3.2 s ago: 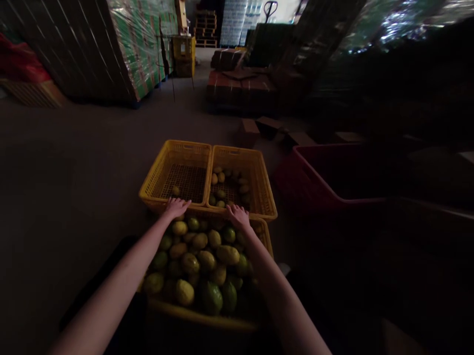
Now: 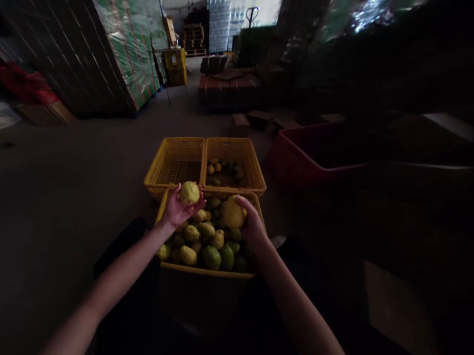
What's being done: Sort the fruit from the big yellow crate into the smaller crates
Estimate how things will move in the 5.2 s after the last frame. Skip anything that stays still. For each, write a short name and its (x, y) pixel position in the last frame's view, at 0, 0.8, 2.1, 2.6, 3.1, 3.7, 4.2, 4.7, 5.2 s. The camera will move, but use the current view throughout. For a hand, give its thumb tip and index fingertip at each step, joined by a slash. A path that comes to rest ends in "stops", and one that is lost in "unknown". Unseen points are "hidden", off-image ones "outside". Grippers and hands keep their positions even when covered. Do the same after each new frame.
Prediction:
large yellow lemon with a dark scar: (234, 212) (215, 226) (221, 227) (219, 231) (220, 221) (230, 216) (231, 215) (232, 215) (257, 265)
bumpy yellow-green lemon: (190, 193) (191, 205) (199, 217) (198, 220) (199, 216) (183, 206) (172, 208) (165, 207) (132, 270)
left hand: (183, 183)/(194, 184) (186, 187)/(190, 190) (194, 200)/(201, 207) (195, 203)/(200, 212) (193, 199)/(201, 204) (175, 196)/(182, 196) (164, 196)/(173, 195) (160, 201)/(167, 193) (127, 261)/(139, 251)
right hand: (237, 197)/(236, 199) (212, 210)/(209, 214) (211, 228)/(215, 212) (210, 232)/(212, 218) (220, 205)/(215, 211) (231, 203)/(229, 205) (234, 205)/(226, 204) (232, 203)/(224, 203) (258, 255)/(251, 248)

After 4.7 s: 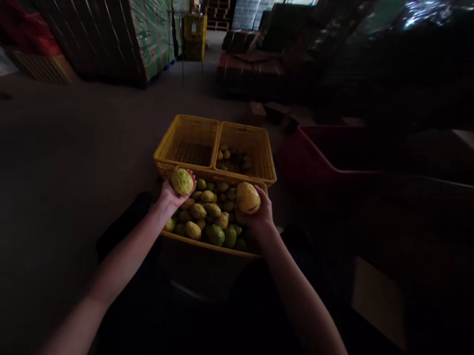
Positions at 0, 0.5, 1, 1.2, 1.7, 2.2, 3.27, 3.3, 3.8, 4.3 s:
large yellow lemon with a dark scar: (247, 198) (266, 250) (253, 274) (260, 295) (284, 315) (249, 241) (226, 226) (225, 227) (220, 215) (227, 210)
bumpy yellow-green lemon: (181, 181) (96, 300) hidden hidden outside (159, 240) (193, 191) (191, 191) (173, 191) (191, 172)
left hand: (177, 174)/(185, 167) (142, 225)/(154, 218) (100, 257)/(109, 251) (111, 258)/(118, 254) (143, 237)/(149, 237) (169, 214)/(174, 213) (189, 191)/(199, 199) (189, 191)/(199, 199) (178, 198)/(195, 196) (200, 192)/(198, 188)
right hand: (252, 186)/(243, 185) (272, 236)/(265, 230) (259, 262)/(252, 253) (268, 281)/(260, 267) (294, 298)/(280, 286) (257, 229)/(254, 228) (241, 209)/(228, 210) (240, 209)/(227, 211) (223, 212)/(219, 204) (225, 211)/(234, 199)

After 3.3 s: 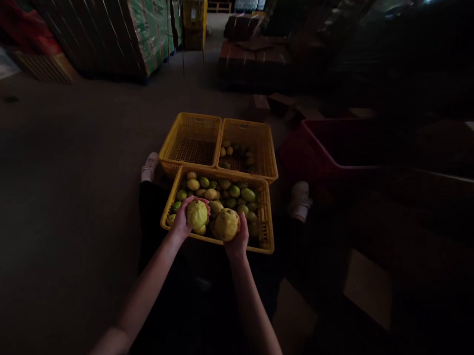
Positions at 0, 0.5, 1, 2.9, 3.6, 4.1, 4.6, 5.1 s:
large yellow lemon with a dark scar: (227, 225) (222, 214) (229, 209) (225, 263) (217, 258) (247, 152) hidden hidden
bumpy yellow-green lemon: (196, 214) (198, 206) (206, 201) (198, 173) (208, 154) stops
large pointed yellow lemon: (226, 216) (226, 216) (226, 216) (226, 216) (226, 216) (226, 216) (227, 214) (244, 215)
left hand: (194, 193)/(203, 200) (184, 199)/(200, 196) (203, 194)/(202, 189) (190, 174)/(197, 176) (188, 220)/(190, 215) (185, 219)/(186, 214) stops
right hand: (240, 209)/(229, 210) (225, 212)/(222, 204) (227, 211)/(235, 199) (233, 251)/(223, 250) (224, 251)/(219, 253) (250, 171)/(248, 174) (221, 216)/(226, 216) (246, 218)/(245, 212)

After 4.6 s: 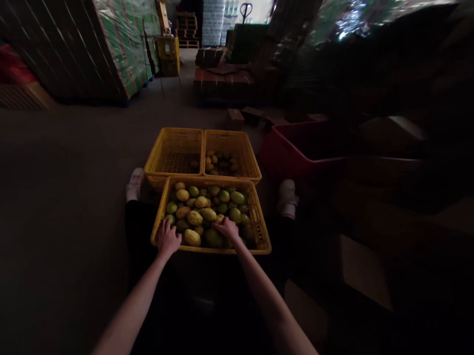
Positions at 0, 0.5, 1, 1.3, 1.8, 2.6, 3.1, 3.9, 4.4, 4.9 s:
large pointed yellow lemon: (220, 221) (237, 218) (272, 254) (269, 250) (275, 269) (235, 235) (212, 246) (219, 253) (214, 235) (217, 239)
smaller yellow-green lemon: hidden hidden hidden hidden (225, 219) (171, 231) (189, 243) (190, 253) (191, 236) (191, 235)
left hand: (177, 234)/(177, 229) (177, 234)/(177, 231) (180, 230)/(185, 227) (209, 230)/(213, 228) (226, 226)/(227, 217) (162, 219)/(171, 216) (185, 222)/(199, 226) (182, 228)/(196, 231) (177, 229)/(187, 218) (199, 233)/(187, 219)
right hand: (215, 224)/(220, 223) (239, 221)/(237, 216) (285, 246)/(272, 231) (280, 242)/(269, 230) (281, 257)/(267, 248) (241, 221)/(229, 221) (224, 226)/(213, 230) (232, 234)/(222, 236) (217, 237)/(221, 219) (218, 241)/(224, 223)

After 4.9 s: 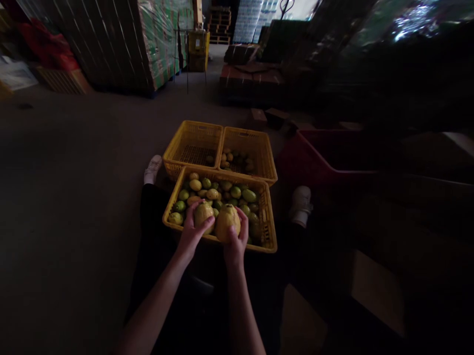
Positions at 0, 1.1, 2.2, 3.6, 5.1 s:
large pointed yellow lemon: (227, 223) (225, 221) (225, 229) (216, 229) (216, 223)
smaller yellow-green lemon: (204, 216) (195, 217) (190, 221) (191, 227) (196, 220)
left hand: (211, 214)/(201, 202) (188, 208)/(200, 205) (185, 208)/(190, 208) (188, 219)/(199, 218) (192, 209)/(193, 207)
right hand: (228, 224)/(235, 211) (236, 214)/(226, 212) (228, 229)/(229, 214) (222, 215)/(213, 218) (225, 221)/(222, 213)

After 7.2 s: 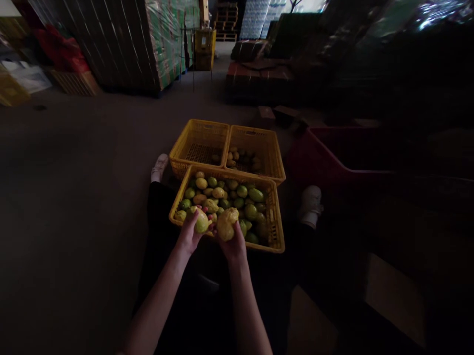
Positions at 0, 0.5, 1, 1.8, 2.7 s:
smaller yellow-green lemon: (199, 221) (199, 215) (196, 223) (195, 222) (203, 211)
left hand: (198, 209)/(198, 208) (208, 220)/(197, 206) (194, 207)/(202, 211) (193, 217)/(195, 209) (203, 211)/(199, 202)
right hand: (234, 219)/(225, 215) (219, 228)/(236, 212) (237, 218)/(229, 214) (236, 218)/(228, 218) (222, 225)/(232, 212)

